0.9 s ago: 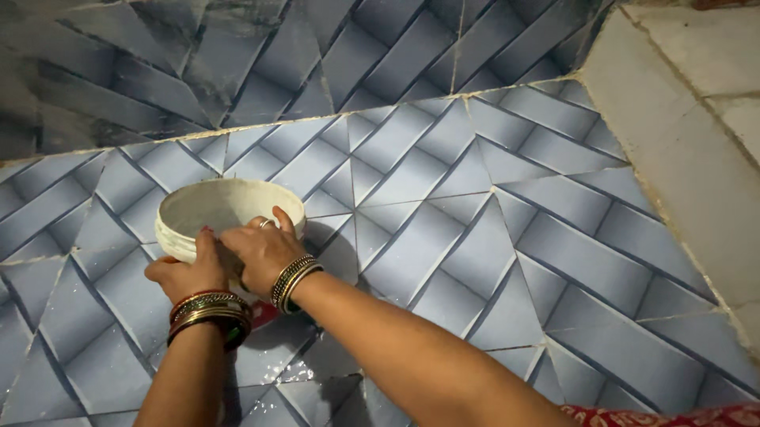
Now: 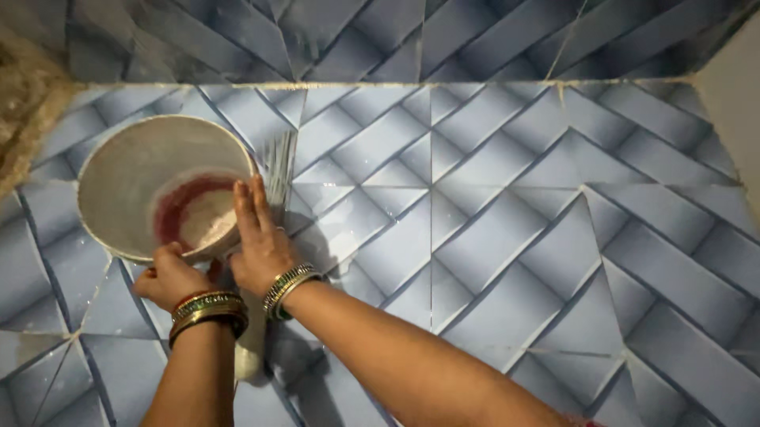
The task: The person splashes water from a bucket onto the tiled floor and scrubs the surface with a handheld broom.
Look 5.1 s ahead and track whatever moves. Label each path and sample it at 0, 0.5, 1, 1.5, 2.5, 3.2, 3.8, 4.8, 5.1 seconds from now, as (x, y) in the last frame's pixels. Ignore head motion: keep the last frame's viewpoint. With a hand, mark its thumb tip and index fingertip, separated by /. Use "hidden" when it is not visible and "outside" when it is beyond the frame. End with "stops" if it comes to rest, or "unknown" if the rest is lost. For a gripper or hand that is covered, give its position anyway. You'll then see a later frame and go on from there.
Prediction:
white plastic bucket with red patches: (170, 192) (149, 211) (137, 238) (166, 257) stops
grey-bristled hand broom with cream handle: (266, 243) (266, 243) (284, 248) (294, 262) (330, 308) (376, 301) (333, 273) (389, 235) (377, 257)
left hand: (174, 248)/(155, 261) (145, 269)/(138, 281) (137, 286)/(135, 300) (291, 271)/(273, 292) (349, 332)/(309, 315) (392, 324)/(353, 300) (370, 298)/(308, 281) (395, 293)/(356, 247) (385, 291)/(356, 269)
right hand: (234, 258)/(242, 177) (218, 305)/(240, 259) (247, 312)/(257, 286) (300, 285)/(315, 262) (350, 338)/(358, 326) (391, 323)/(398, 321) (393, 314)/(412, 277) (424, 327)/(434, 273) (389, 277)/(385, 270)

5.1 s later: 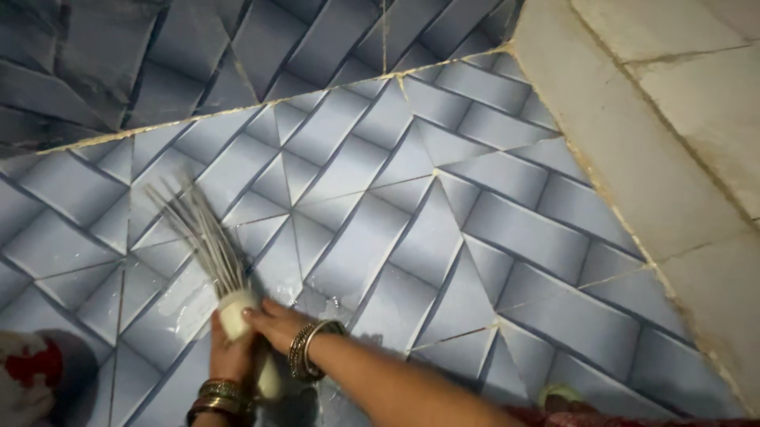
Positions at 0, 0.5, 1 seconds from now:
grey-bristled hand broom with cream handle: (232, 291) (277, 261) (256, 267)
left hand: (253, 322)/(224, 306) (214, 308)/(179, 281) (218, 321)/(193, 291)
right hand: (241, 311)/(250, 300) (252, 306)/(278, 302) (241, 310)/(269, 312)

